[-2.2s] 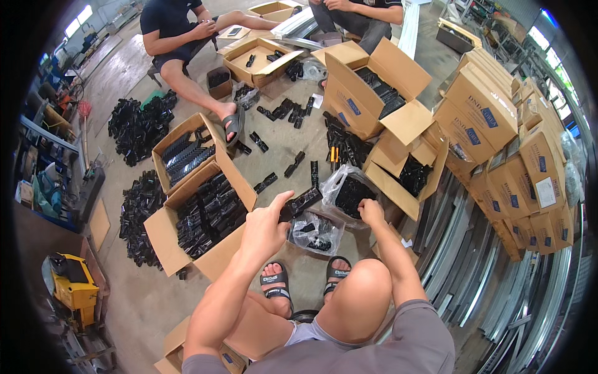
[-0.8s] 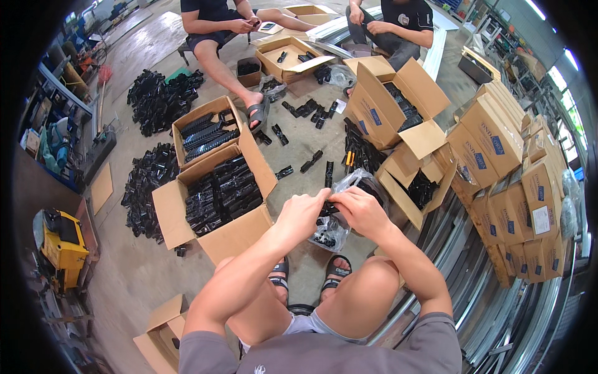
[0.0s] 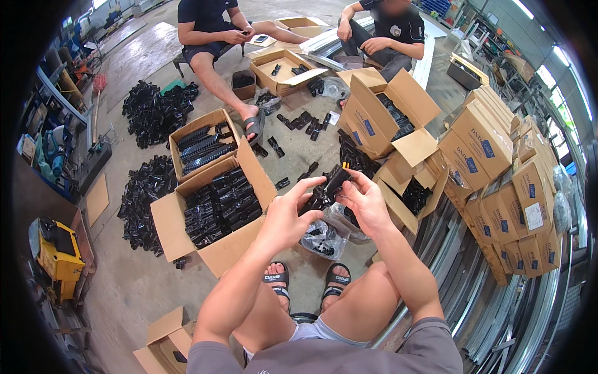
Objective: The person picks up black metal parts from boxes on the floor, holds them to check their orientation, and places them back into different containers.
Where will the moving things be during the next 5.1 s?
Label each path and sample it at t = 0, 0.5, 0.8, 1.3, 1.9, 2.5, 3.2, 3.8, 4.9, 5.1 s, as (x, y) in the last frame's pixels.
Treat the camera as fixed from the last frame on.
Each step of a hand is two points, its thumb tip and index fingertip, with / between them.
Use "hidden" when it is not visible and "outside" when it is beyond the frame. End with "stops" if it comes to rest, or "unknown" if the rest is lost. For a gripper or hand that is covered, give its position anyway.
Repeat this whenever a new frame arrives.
black metal pipe clamp: (324, 192) (332, 196) (330, 199) (316, 189) (300, 188) (303, 186) (320, 179) (317, 181) (323, 185) (323, 185)
left hand: (319, 215)/(321, 180) (323, 223)/(330, 185) (327, 225)/(330, 186) (316, 215)/(309, 178) (303, 209)/(294, 178) (303, 206)/(295, 175) (320, 206)/(310, 168) (318, 207)/(309, 169) (321, 210)/(313, 174) (321, 210)/(313, 175)
right hand: (346, 182)/(341, 172) (350, 186)/(346, 174) (347, 186)/(343, 176) (351, 194)/(347, 194) (322, 248)/(323, 249) (325, 239)/(326, 237) (335, 176)/(336, 170) (333, 178)/(335, 171) (337, 183)/(340, 176) (336, 183)/(340, 176)

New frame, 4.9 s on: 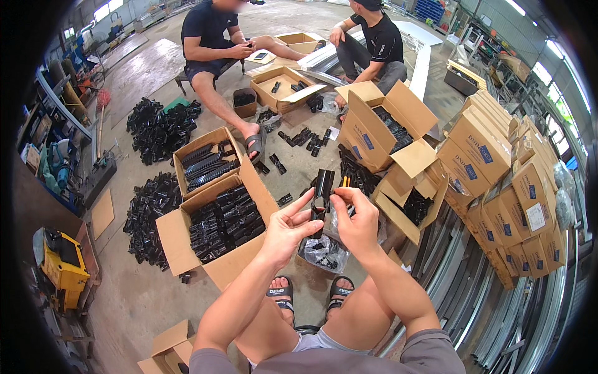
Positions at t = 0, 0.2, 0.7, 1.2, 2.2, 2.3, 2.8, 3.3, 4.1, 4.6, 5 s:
right hand: (335, 198)/(338, 191) (335, 199)/(338, 192) (337, 199)/(339, 192) (335, 198)/(339, 193) (336, 198)/(339, 192) (337, 199)/(339, 192) (338, 200)/(339, 192) (337, 200)/(338, 192) (338, 199)/(341, 193) (337, 199)/(340, 201) (340, 197)/(339, 209)

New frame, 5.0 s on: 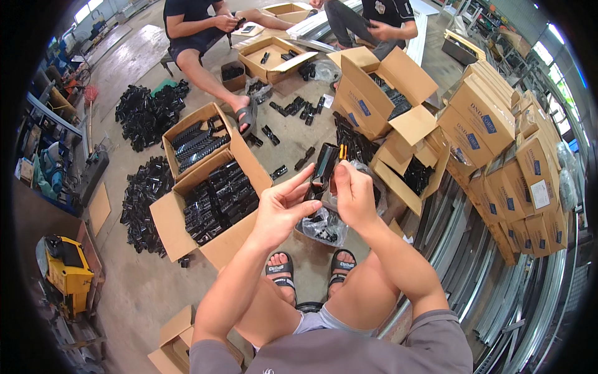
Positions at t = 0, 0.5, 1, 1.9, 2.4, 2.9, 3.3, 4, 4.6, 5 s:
black metal pipe clamp: (320, 175) (309, 194) (320, 190) (334, 192) (318, 194) (324, 188) (330, 175) (331, 178) (334, 179) (304, 164)
left hand: (319, 205)/(312, 166) (289, 208)/(303, 165) (307, 205)/(311, 166) (320, 204)/(319, 177) (315, 207)/(314, 181) (317, 201)/(308, 178) (321, 195)/(318, 176) (318, 202)/(320, 177) (324, 208)/(323, 180) (300, 195)/(295, 170)
right hand: (336, 167)/(336, 180) (364, 204)/(365, 203) (360, 207)/(356, 205) (377, 181)/(372, 173) (318, 195)/(320, 190) (345, 164)/(339, 160) (344, 168)/(341, 160) (341, 172)/(338, 165) (343, 167)/(340, 166) (337, 219)/(337, 218)

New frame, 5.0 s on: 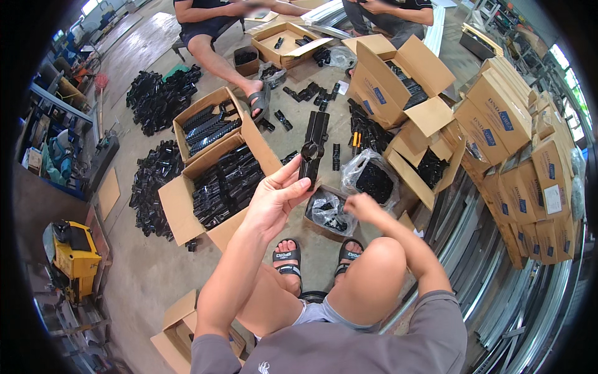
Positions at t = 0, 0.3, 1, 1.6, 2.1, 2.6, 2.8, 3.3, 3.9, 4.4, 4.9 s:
black metal pipe clamp: (312, 150) (307, 158) (330, 137) (334, 143) (331, 146) (332, 148) (336, 149) (334, 148) (348, 146) (315, 162) (203, 178)
left hand: (307, 182)/(303, 156) (299, 187)/(294, 165) (326, 166)/(323, 145) (334, 178)/(324, 148) (331, 180)/(321, 151) (333, 184)/(322, 154) (337, 186)/(326, 155) (334, 183)/(325, 153) (349, 186)/(340, 152) (288, 181)/(293, 149) (192, 187)/(196, 175)
right hand: (346, 207)/(347, 207) (334, 221)/(335, 222) (367, 154)/(366, 147) (349, 164)/(350, 156) (348, 168)/(349, 160) (346, 165)/(349, 165) (351, 163)/(353, 171) (347, 169)/(351, 165) (358, 167)/(360, 163) (371, 162)/(370, 191) (391, 191)/(385, 208)

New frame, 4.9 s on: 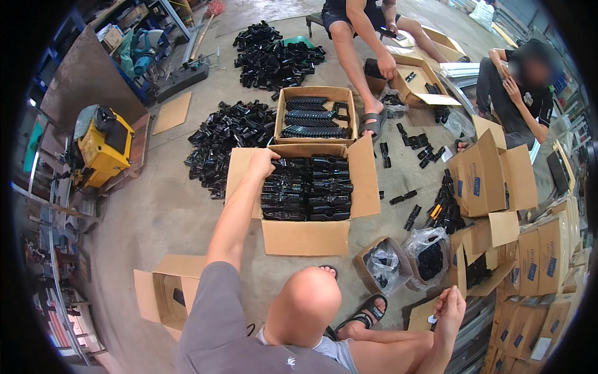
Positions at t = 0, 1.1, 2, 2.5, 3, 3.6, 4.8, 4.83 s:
black metal pipe clamp: (403, 197) (403, 197) (402, 232) (406, 275) (404, 267) (405, 269) (393, 280) (391, 280)
left hand: (269, 166)/(279, 156) (344, 288)/(349, 275) (399, 239)/(391, 233) (390, 284)/(387, 281) (393, 278)/(398, 262) (395, 285)/(407, 263) (376, 295)/(385, 274) (376, 296)/(385, 275)
right hand: (457, 286)/(444, 298) (432, 246)/(426, 247) (404, 272)/(402, 268) (402, 279)/(401, 270) (403, 270)/(400, 266) (403, 269)/(405, 276) (400, 275)/(402, 265) (399, 275)/(401, 266)

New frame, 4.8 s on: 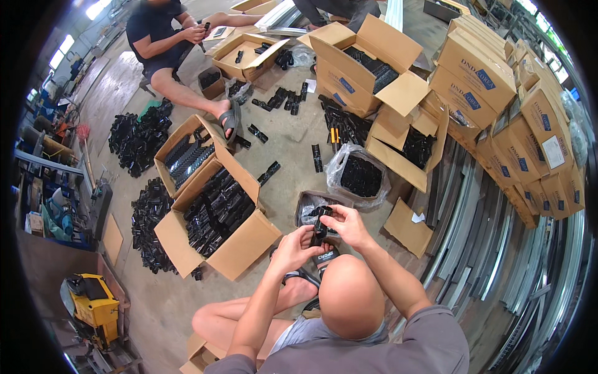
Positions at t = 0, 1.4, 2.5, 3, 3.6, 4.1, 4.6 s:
left hand: (321, 249)/(316, 226) (300, 249)/(303, 221) (315, 245)/(316, 224) (310, 248)/(316, 219) (308, 253)/(306, 218) (310, 256)/(311, 222) (310, 260)/(311, 225)
right hand: (323, 218)/(322, 208) (335, 207)/(335, 204) (333, 232)/(333, 229) (336, 213)/(336, 204) (332, 219)/(327, 210) (331, 222)/(326, 213) (327, 223)/(323, 215)

